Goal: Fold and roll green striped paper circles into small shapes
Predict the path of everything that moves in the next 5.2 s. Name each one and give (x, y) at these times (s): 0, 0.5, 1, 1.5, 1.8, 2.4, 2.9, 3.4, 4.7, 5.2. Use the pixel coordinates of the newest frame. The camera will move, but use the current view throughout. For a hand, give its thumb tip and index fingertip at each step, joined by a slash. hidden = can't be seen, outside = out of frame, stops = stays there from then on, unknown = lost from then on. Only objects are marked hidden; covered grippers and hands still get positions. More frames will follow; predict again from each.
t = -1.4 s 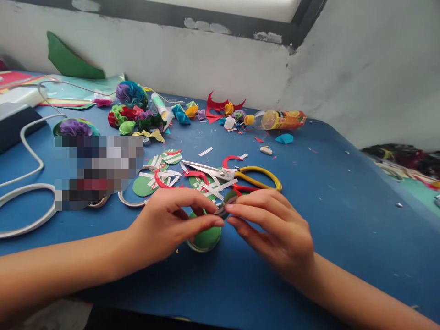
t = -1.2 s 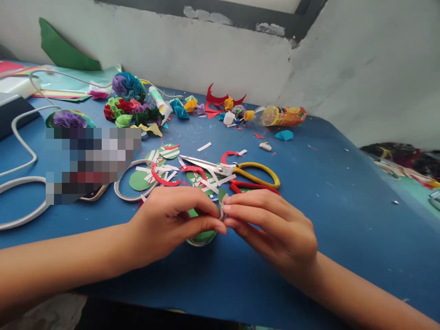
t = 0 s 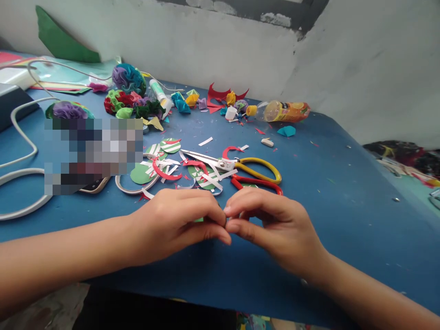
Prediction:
green paper circle with white stripes: (226, 220) (231, 220) (230, 223) (227, 225) (227, 224) (228, 225) (228, 227) (228, 228) (230, 230) (224, 184)
left hand: (224, 236)/(223, 233) (218, 224)/(228, 224) (218, 224)/(225, 228) (217, 229)/(225, 229) (219, 224)/(225, 225) (222, 224)/(225, 229) (222, 225)/(225, 230) (219, 229)/(225, 231) (222, 230)/(228, 232) (215, 187)/(213, 190)
right hand: (226, 226)/(224, 219) (235, 224)/(225, 217) (233, 231)/(224, 218) (231, 225)/(226, 220) (233, 218)/(224, 217) (236, 223)/(227, 215) (235, 224)/(227, 217) (235, 227)/(226, 218) (241, 220)/(231, 226) (264, 167)/(257, 177)

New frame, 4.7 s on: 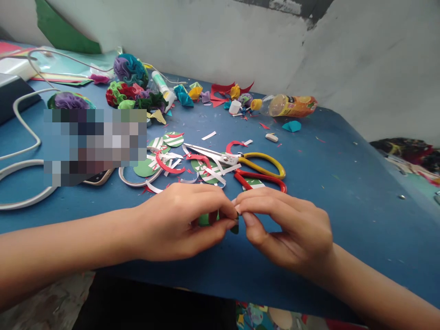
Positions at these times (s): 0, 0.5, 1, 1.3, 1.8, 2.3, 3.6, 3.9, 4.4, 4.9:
green paper circle with white stripes: (235, 223) (229, 177) (234, 204) (237, 184) (230, 170) (244, 194) (240, 191) (233, 182) (227, 200) (226, 204)
white tape backing strip: hidden (230, 173) (247, 173) (256, 173) (253, 147) (255, 159) stops
white tape backing strip: hidden (229, 181) (234, 186) (237, 189) (230, 175) (243, 198) (240, 194) (232, 186) hidden hidden
left hand: (226, 222)/(233, 224) (220, 180)/(217, 183) (225, 212)/(227, 214) (220, 192)/(220, 195) (218, 179)/(215, 179) (227, 210)/(224, 211) (227, 202)/(220, 206) (217, 194)/(214, 195) (219, 208)/(217, 211) (222, 221)/(223, 226)
right hand: (245, 213)/(236, 218) (270, 160)/(262, 171) (238, 209)/(235, 197) (269, 161)/(265, 166) (261, 155)/(261, 167) (252, 184)/(259, 176) (250, 182)/(252, 181) (255, 178)/(247, 181) (241, 213)/(230, 202) (237, 216)/(230, 212)

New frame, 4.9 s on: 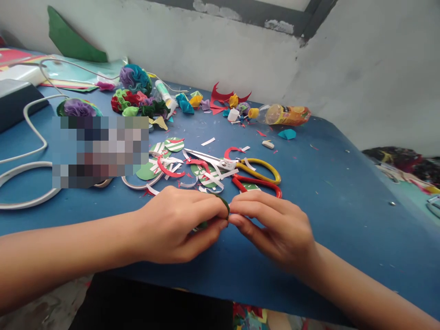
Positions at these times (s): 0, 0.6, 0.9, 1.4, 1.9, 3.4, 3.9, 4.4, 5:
green paper circle with white stripes: (223, 206) (226, 217) (226, 217) (232, 202) (236, 198) (229, 200) (229, 210) (229, 215) (229, 215)
white tape backing strip: hidden hidden hidden (242, 198) (246, 208) stops
left hand: (219, 222)/(220, 226) (217, 227)/(217, 232) (216, 226)/(218, 230) (218, 218)/(220, 220) (217, 206)/(217, 212) (223, 194)/(227, 190) (221, 203)/(228, 202) (221, 206)/(226, 206) (225, 207)/(227, 206)
right hand: (233, 217)/(227, 213) (234, 222)/(225, 220) (234, 219)/(225, 218) (250, 193)/(249, 198) (256, 175)/(244, 171) (237, 203)/(230, 191) (236, 207)/(228, 202) (238, 210)/(229, 206) (237, 209)/(228, 205)

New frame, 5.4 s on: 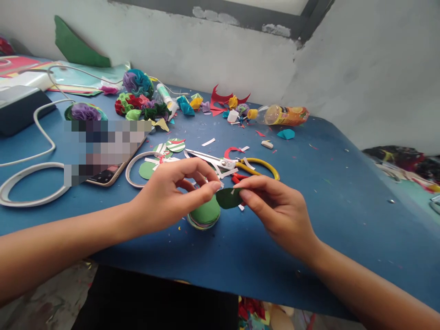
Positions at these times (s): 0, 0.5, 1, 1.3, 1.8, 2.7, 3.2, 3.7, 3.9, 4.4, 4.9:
green paper circle with white stripes: (228, 197) (232, 198) (226, 206) (226, 207) (225, 204) (218, 201) (207, 206) (204, 207) stops
left hand: (218, 187)/(217, 187) (224, 203)/(227, 197) (223, 199)/(226, 197) (220, 200)/(223, 198) (219, 198)/(219, 198) (215, 180)/(212, 179) (211, 167)/(213, 166) (214, 171)/(212, 170) stops
right hand: (241, 194)/(232, 189) (239, 193)/(231, 188) (234, 201)/(226, 195) (234, 202)/(224, 198) (234, 201)/(225, 198) (231, 206)/(227, 200) (218, 206)/(216, 192) (216, 206)/(211, 191) (217, 205)/(212, 190) (217, 206)/(211, 192) (217, 205)/(209, 196)

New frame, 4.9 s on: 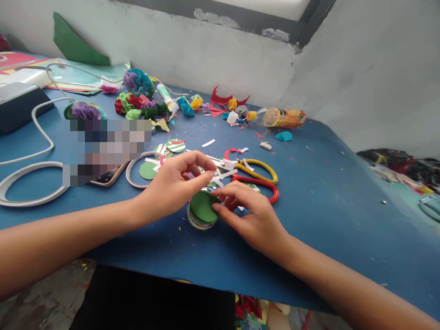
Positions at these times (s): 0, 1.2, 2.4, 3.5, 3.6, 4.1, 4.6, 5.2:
green paper circle with white stripes: (204, 206) (196, 204) (197, 205) (202, 210) (202, 210) (208, 218) stops
stack of green paper circles: (202, 214) (202, 214) (197, 211) (202, 216) (202, 215) (207, 222) stops
left hand: (216, 172)/(212, 171) (212, 165)/(210, 160) (207, 183)/(213, 180) (208, 187)/(215, 181) (209, 187)/(215, 181) (209, 191)/(215, 184) stops
right hand: (217, 206)/(210, 196) (202, 248)/(190, 206) (211, 240)/(198, 217) (208, 245)/(205, 225) (210, 243)/(206, 225) (223, 204)/(217, 203) stops

